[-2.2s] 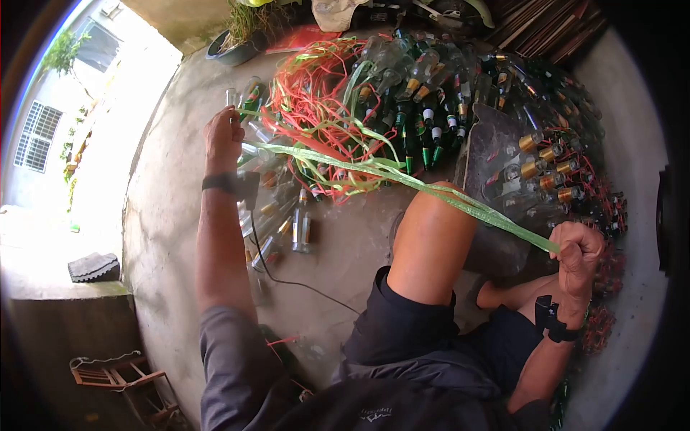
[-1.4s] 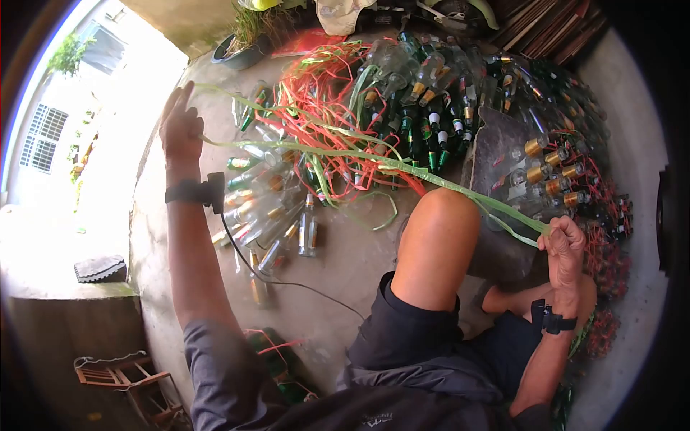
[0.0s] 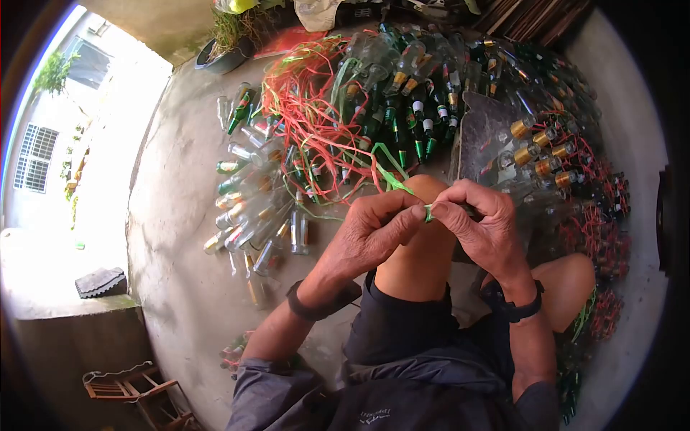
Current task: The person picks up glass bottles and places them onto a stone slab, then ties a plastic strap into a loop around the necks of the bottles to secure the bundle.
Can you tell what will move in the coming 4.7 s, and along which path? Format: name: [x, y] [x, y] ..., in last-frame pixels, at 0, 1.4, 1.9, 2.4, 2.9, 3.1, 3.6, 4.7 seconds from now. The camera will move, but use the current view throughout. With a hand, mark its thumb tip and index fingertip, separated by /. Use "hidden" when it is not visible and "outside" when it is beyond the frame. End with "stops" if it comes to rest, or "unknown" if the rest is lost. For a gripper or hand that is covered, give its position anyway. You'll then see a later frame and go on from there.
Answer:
green plastic strap: [397, 183] [443, 173] [389, 142] [368, 136] [358, 149] [361, 155] [345, 145] [378, 89]
left hand: [422, 212]/[423, 204] [429, 161]/[419, 166] [343, 108]/[348, 118] [261, 93]/[270, 106] [212, 112]/[220, 117] [202, 123]/[210, 129] [173, 120]/[183, 123] [332, 28]/[332, 34]
right hand: [437, 208]/[441, 206] [470, 176]/[464, 197] [460, 182]/[451, 200] [463, 175]/[455, 176] [476, 180]/[466, 178] [485, 180]/[475, 175] [474, 172]/[465, 166] [400, 166]/[398, 150]

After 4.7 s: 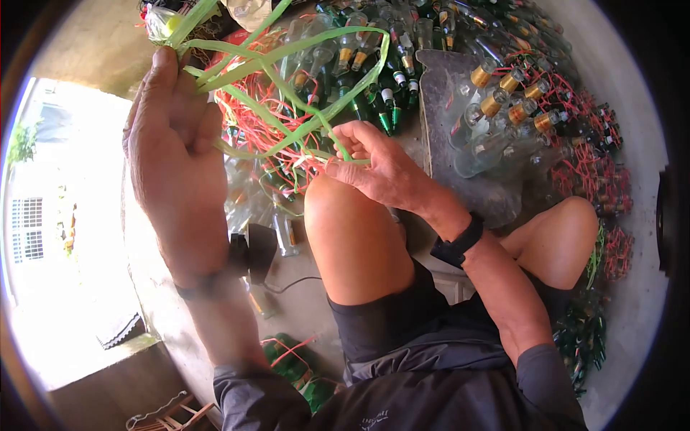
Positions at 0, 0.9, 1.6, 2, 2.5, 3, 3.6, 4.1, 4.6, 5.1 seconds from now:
green plastic strap: [275, 86] [272, 167] [286, 139] [364, 123] [311, 127] [280, 150] [284, 172] [300, 138] [387, 149] [393, 175]
left hand: [179, 56]/[191, 57] [133, 185]/[140, 185] [249, 139]/[257, 134] [350, 132]/[353, 135] [246, 122]/[254, 126] [148, 167]/[158, 162] [117, 212]/[123, 220] [243, 132]/[258, 125] [371, 133]/[370, 151] [379, 149]/[381, 158]
right hand: [339, 156]/[335, 138] [400, 159]/[401, 163] [373, 153]/[372, 159] [361, 140]/[358, 143] [397, 154]/[398, 162] [409, 163]/[409, 167] [422, 157]/[420, 162] [390, 151]/[388, 161] [388, 134]/[379, 138] [403, 129]/[391, 131]

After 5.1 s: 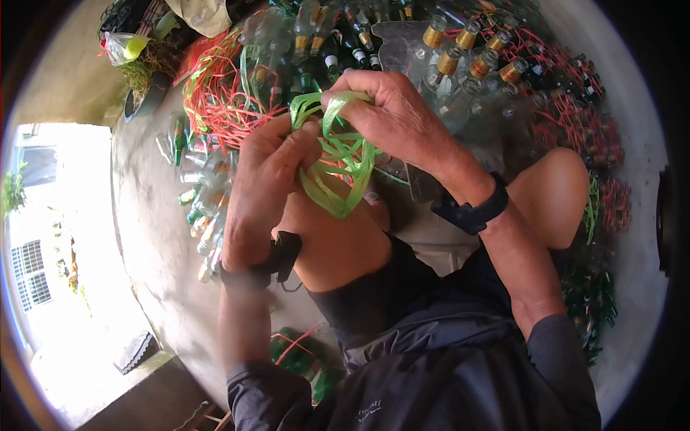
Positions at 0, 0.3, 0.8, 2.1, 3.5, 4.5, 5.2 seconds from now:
green plastic strap: [336, 149] [300, 146] [322, 124] [222, 175] [171, 213] [388, 207] [451, 250]
left hand: [314, 125]/[323, 134] [205, 119]/[225, 122] [302, 117]/[309, 103] [111, 244]/[122, 238] [73, 251]/[87, 241] [422, 269]/[419, 234] [391, 311]/[391, 304]
right hand: [337, 100]/[329, 105] [363, 96]/[356, 109] [356, 134]/[344, 141] [396, 129]/[393, 138] [439, 133]/[429, 157] [410, 220]/[402, 224] [509, 210]/[501, 199]

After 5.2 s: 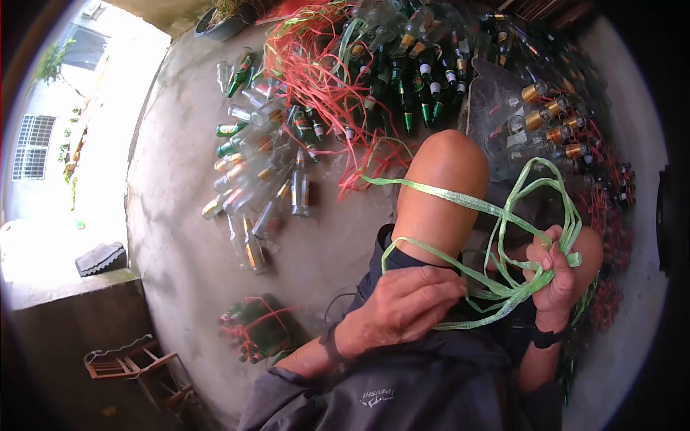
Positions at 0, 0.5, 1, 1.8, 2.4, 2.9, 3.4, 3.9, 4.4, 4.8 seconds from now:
green plastic strap: [512, 259] [533, 285] [567, 294] [566, 289] [549, 287] [572, 300] [587, 309] [602, 312] [603, 324] [583, 314]
tangle of red plastic straps: [318, 78] [319, 79] [320, 75] [322, 85] [321, 78] [328, 69] [384, 55] stops
left hand: [448, 296]/[460, 286] [388, 174]/[376, 152] [389, 173]/[389, 174] [324, 141]/[322, 146] [334, 144]/[339, 148] [281, 21]/[272, 10] [457, 181]/[439, 145] [432, 201]/[435, 199] [550, 196]/[550, 192] [607, 255]/[606, 250]
right hand: [556, 246]/[551, 236] [589, 284]/[587, 277] [623, 315]/[627, 304] [627, 347]/[634, 341] [602, 363]/[605, 364] [597, 346]/[608, 338] [613, 325]/[611, 323] [599, 323]/[597, 320] [591, 325]/[589, 322] [566, 308]/[562, 306]

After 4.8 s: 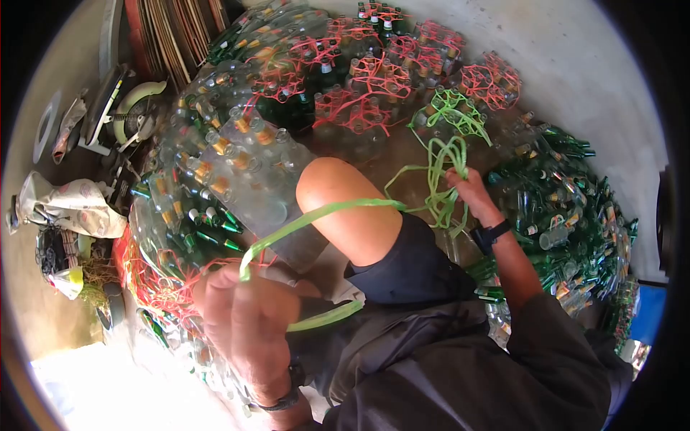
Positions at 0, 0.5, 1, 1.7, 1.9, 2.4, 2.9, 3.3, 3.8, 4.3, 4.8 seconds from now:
green plastic strap: [431, 194] [426, 210] [431, 212] [437, 227] [438, 228] [441, 223] [396, 242] [373, 267] [341, 258] [336, 246] [340, 225]
left hand: [237, 284]/[244, 270] [263, 272]/[270, 260] [292, 258]/[292, 247] [307, 251]/[312, 241] [310, 253]/[317, 240] [329, 248]/[331, 236] [379, 265]/[377, 252] [341, 294]/[344, 283] [315, 290]/[320, 290] [314, 278]/[321, 281] [315, 255]/[326, 261]
right hand: [448, 173]/[447, 175] [432, 223]/[433, 227] [440, 227]/[438, 226] [457, 244]/[461, 232] [468, 239]/[469, 231] [475, 237]/[474, 227] [398, 250]/[392, 225] [393, 262]/[392, 258] [370, 238]/[372, 234] [361, 225]/[374, 221] [369, 206]/[383, 206]

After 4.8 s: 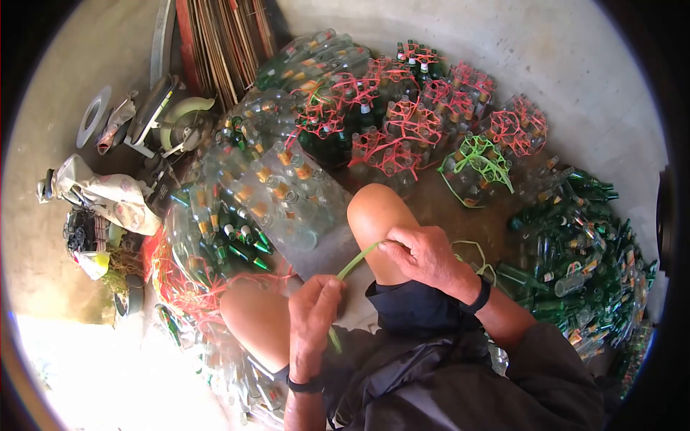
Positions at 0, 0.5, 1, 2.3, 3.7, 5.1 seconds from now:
green plastic strap: [359, 259] [352, 259] [345, 255] [347, 259] [351, 261] [253, 131]
left hand: [334, 281]/[343, 287] [321, 274]/[330, 282] [313, 265]/[319, 273] [316, 272]/[322, 278] [325, 279]/[330, 284] [208, 194]/[213, 195]
right hand: [385, 245]/[398, 245] [379, 250]/[390, 248] [375, 252]/[388, 251] [376, 251]/[386, 250] [380, 248]/[387, 245] [303, 117]/[310, 126]

